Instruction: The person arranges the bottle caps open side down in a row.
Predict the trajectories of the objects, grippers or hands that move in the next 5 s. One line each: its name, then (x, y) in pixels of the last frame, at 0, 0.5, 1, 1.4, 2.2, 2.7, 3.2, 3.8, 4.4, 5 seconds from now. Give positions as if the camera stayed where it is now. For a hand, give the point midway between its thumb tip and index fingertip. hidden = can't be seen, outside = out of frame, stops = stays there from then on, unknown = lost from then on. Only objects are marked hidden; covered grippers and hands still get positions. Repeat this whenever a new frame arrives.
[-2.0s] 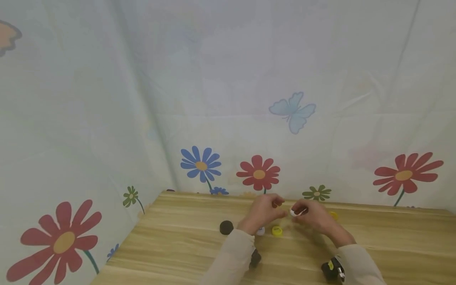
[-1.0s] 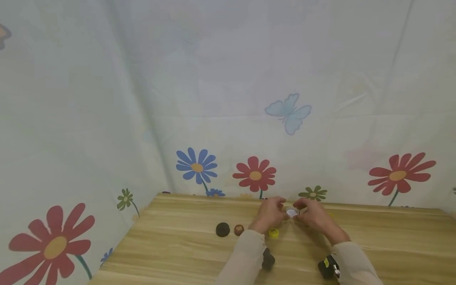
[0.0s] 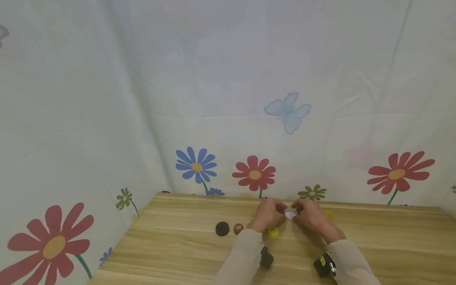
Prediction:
large plain white bottle cap: (290, 214) (289, 211) (289, 208) (289, 209) (289, 211) (290, 216) (290, 224) (289, 229) stops
left hand: (280, 210) (280, 209) (281, 207) (280, 206) (282, 210) (282, 216) (282, 224) (280, 228) (281, 230) (285, 215)
right hand: (287, 211) (287, 208) (287, 207) (287, 205) (286, 211) (286, 217) (286, 225) (287, 229) (287, 230) (290, 220)

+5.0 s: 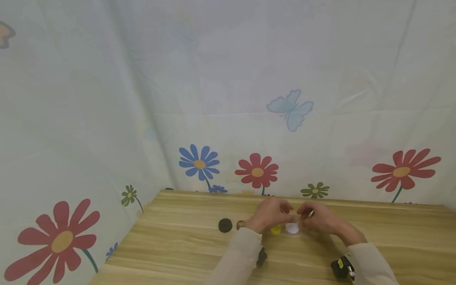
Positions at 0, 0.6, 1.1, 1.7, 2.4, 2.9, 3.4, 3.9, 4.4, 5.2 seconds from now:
small white printed bottle cap: hidden (308, 211) (308, 212) (307, 214) (302, 211) (303, 207) (304, 207) (304, 208) (305, 210) (307, 221)
left hand: (288, 213) (293, 205) (294, 207) (295, 212) (296, 211) (295, 206) (296, 204) (297, 207) (297, 210) (298, 219)
right hand: (293, 218) (301, 208) (301, 210) (299, 212) (297, 208) (298, 206) (300, 203) (300, 204) (299, 210) (301, 220)

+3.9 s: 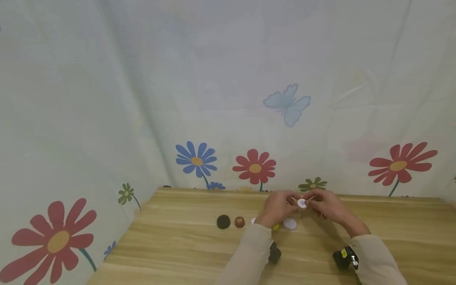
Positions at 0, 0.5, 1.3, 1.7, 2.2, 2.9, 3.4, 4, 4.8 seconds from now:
small white printed bottle cap: (302, 203) (303, 205) (305, 216) (306, 220) (306, 223) stops
left hand: (294, 202) (295, 206) (296, 215) (295, 219) (296, 222) (301, 208) (305, 203) (309, 205) (310, 204)
right hand: (298, 200) (297, 206) (299, 215) (299, 220) (301, 222) (310, 206) (315, 203) stops

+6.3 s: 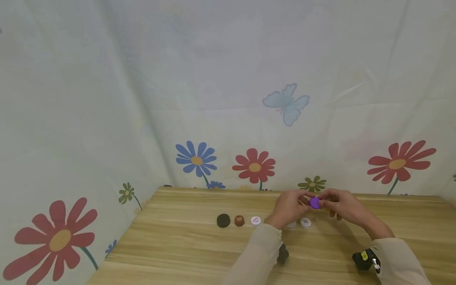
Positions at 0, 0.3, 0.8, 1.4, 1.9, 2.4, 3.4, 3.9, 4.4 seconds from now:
purple bottle cap: (315, 203) (315, 204) (316, 205) (318, 212) (319, 218) (320, 220) stops
left hand: (306, 201) (306, 203) (309, 206) (310, 212) (310, 216) (311, 219) (314, 210) (317, 204) (318, 204)
right hand: (311, 200) (311, 202) (310, 205) (313, 212) (315, 217) (315, 219) (319, 211) (327, 202) (324, 205)

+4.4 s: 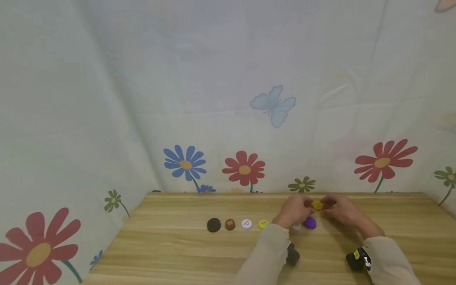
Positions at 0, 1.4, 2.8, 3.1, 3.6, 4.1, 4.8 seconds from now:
orange-yellow bottle cap: (317, 206) (317, 209) (316, 204) (318, 205) (321, 212) (323, 218) (324, 224)
left hand: (307, 204) (307, 204) (308, 203) (310, 204) (313, 211) (315, 217) (317, 223)
right hand: (314, 205) (312, 207) (313, 202) (313, 205) (316, 211) (320, 216) (320, 221)

